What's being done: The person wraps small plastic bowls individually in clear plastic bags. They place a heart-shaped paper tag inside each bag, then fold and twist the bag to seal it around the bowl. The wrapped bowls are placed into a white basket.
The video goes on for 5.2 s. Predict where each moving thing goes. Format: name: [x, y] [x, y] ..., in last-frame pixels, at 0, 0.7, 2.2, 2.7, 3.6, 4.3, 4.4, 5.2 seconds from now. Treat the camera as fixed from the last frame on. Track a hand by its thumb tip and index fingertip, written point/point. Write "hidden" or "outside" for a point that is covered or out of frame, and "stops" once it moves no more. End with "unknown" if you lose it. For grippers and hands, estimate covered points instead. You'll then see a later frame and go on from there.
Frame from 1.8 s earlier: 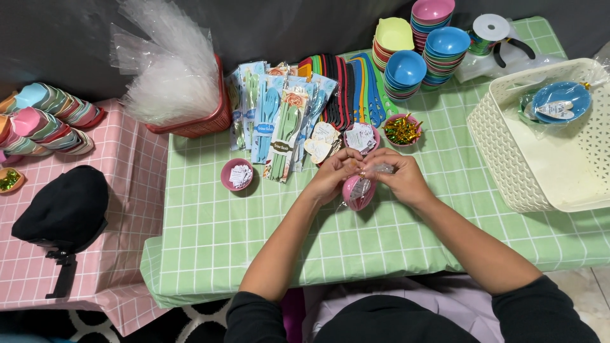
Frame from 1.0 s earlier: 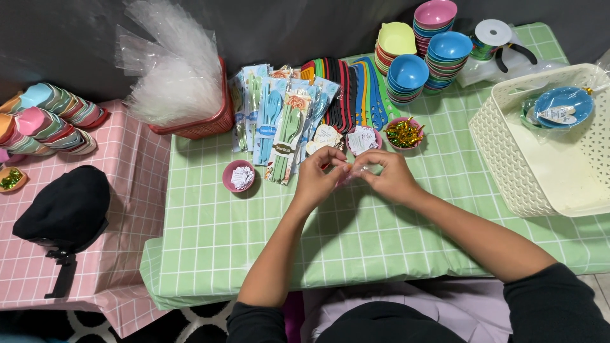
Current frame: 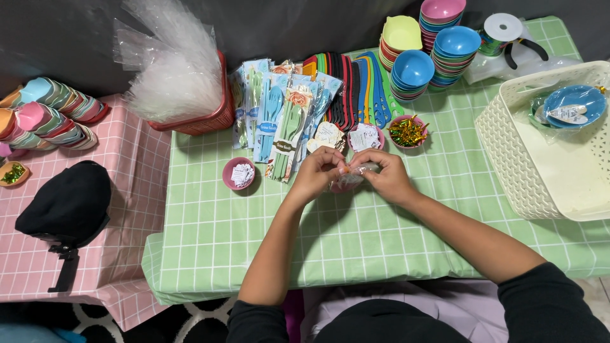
pink bowl in clear bag with heart tag: [345, 181] [353, 190] [359, 181] [357, 183] [370, 189] [365, 187] [361, 185] [366, 177]
left hand: [345, 171]/[345, 169] [351, 171]/[348, 174] [366, 167]/[360, 158] [367, 167]/[360, 165] [372, 170]/[369, 164] [361, 163]/[362, 156] [358, 161]/[359, 154] [354, 156]/[352, 152]
right hand: [351, 171]/[353, 168] [352, 174]/[352, 176] [362, 154]/[363, 149] [368, 148]/[363, 151] [366, 152]/[367, 135] [370, 149]/[377, 126] [370, 150]/[375, 128] [359, 161]/[362, 154]

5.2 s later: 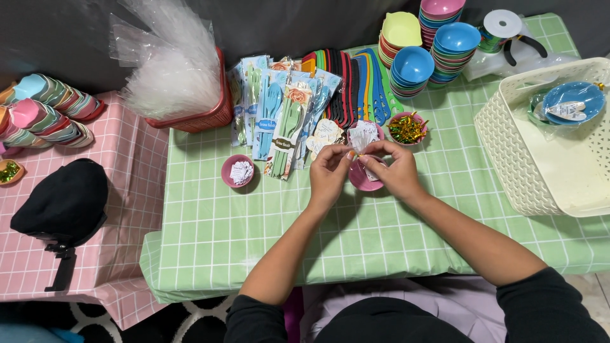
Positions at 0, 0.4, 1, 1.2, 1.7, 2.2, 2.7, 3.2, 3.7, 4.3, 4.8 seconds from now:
pink bowl in clear bag with heart tag: [366, 174] [365, 178] [362, 190] [361, 186] [358, 182] [360, 183] [353, 178] [353, 179] [356, 177] [356, 183] [357, 186]
left hand: [353, 154]/[351, 149] [344, 150]/[350, 156] [334, 142]/[338, 145] [320, 141]/[321, 132] [358, 158]/[358, 155] [359, 159]/[354, 160] [353, 157]/[349, 154] [351, 164]/[343, 158] [346, 166]/[345, 150] [347, 162]/[346, 163] [347, 163]/[345, 165]
right hand: [359, 159]/[362, 151] [359, 159]/[361, 154] [352, 174]/[353, 167] [355, 166]/[357, 160] [367, 151]/[366, 148] [370, 150]/[370, 152] [366, 151]/[366, 153] [364, 154]/[363, 149] [355, 160]/[362, 149] [350, 167]/[361, 150] [350, 167]/[361, 152]

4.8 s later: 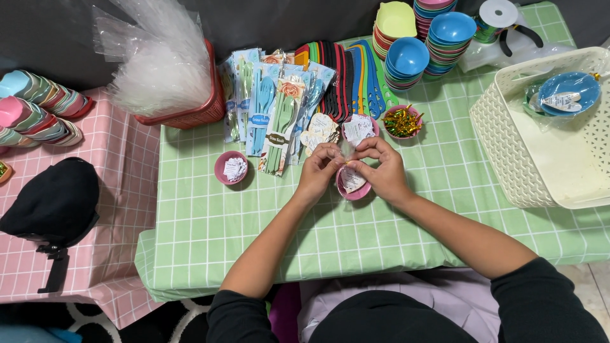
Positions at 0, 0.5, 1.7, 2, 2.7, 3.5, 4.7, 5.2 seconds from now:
left hand: [343, 159]/[341, 161] [348, 155]/[351, 161] [345, 160]/[344, 154] [338, 157]/[337, 155] [338, 157]/[339, 158] [344, 162]/[345, 163] [341, 155]/[342, 154] [343, 157]/[338, 147]
right hand: [346, 163]/[358, 147] [349, 161]/[360, 148] [348, 158]/[351, 145] [347, 160]/[345, 152] [345, 163]/[345, 156] [347, 169]/[346, 160] stops

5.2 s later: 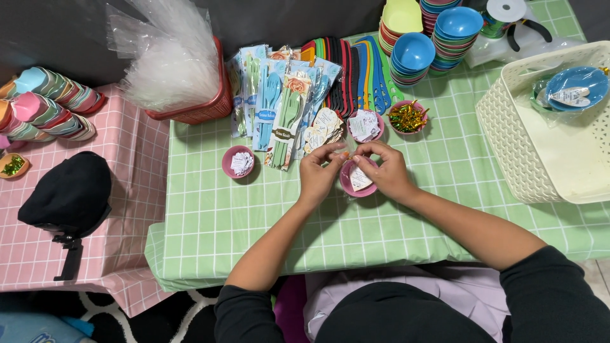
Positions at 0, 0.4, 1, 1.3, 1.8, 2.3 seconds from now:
pink bowl in clear bag with heart tag: [359, 178] [352, 177] [353, 189] [351, 184] [352, 175] [368, 157]
left hand: [349, 154]/[344, 145] [349, 162]/[348, 152] [357, 166]/[350, 167] [352, 163]/[347, 161] [344, 158]/[345, 145] [343, 154]/[352, 143]
right hand: [354, 158]/[355, 156] [354, 153]/[351, 151] [358, 150]/[359, 154] [361, 148]/[361, 151] [349, 161]/[353, 138] [370, 139]/[372, 126]

